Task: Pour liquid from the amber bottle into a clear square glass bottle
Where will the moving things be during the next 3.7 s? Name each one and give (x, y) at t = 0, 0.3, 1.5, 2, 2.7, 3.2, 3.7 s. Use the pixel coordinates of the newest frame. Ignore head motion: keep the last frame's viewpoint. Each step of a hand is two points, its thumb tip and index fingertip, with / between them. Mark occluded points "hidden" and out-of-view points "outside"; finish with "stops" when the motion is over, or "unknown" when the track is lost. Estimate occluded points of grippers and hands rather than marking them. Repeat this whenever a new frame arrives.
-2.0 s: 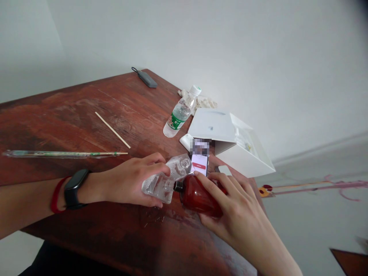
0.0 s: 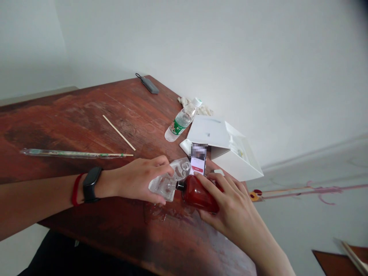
amber bottle: (200, 194) (199, 194) (192, 192) (198, 187) (221, 187) (220, 182) (219, 183)
clear square glass bottle: (163, 186) (163, 186) (164, 182) (164, 177) (159, 149) (159, 147) (163, 149)
left hand: (162, 203)/(170, 179) (161, 203)/(171, 178) (165, 200)/(172, 180) (167, 187)/(170, 169) (163, 152)/(160, 133) (160, 149)/(158, 132) (162, 152)/(159, 128)
right hand: (203, 204)/(195, 176) (203, 204)/(195, 175) (190, 208)/(194, 175) (188, 201)/(202, 173) (215, 186)/(227, 175) (209, 185)/(224, 174) (207, 186)/(223, 174)

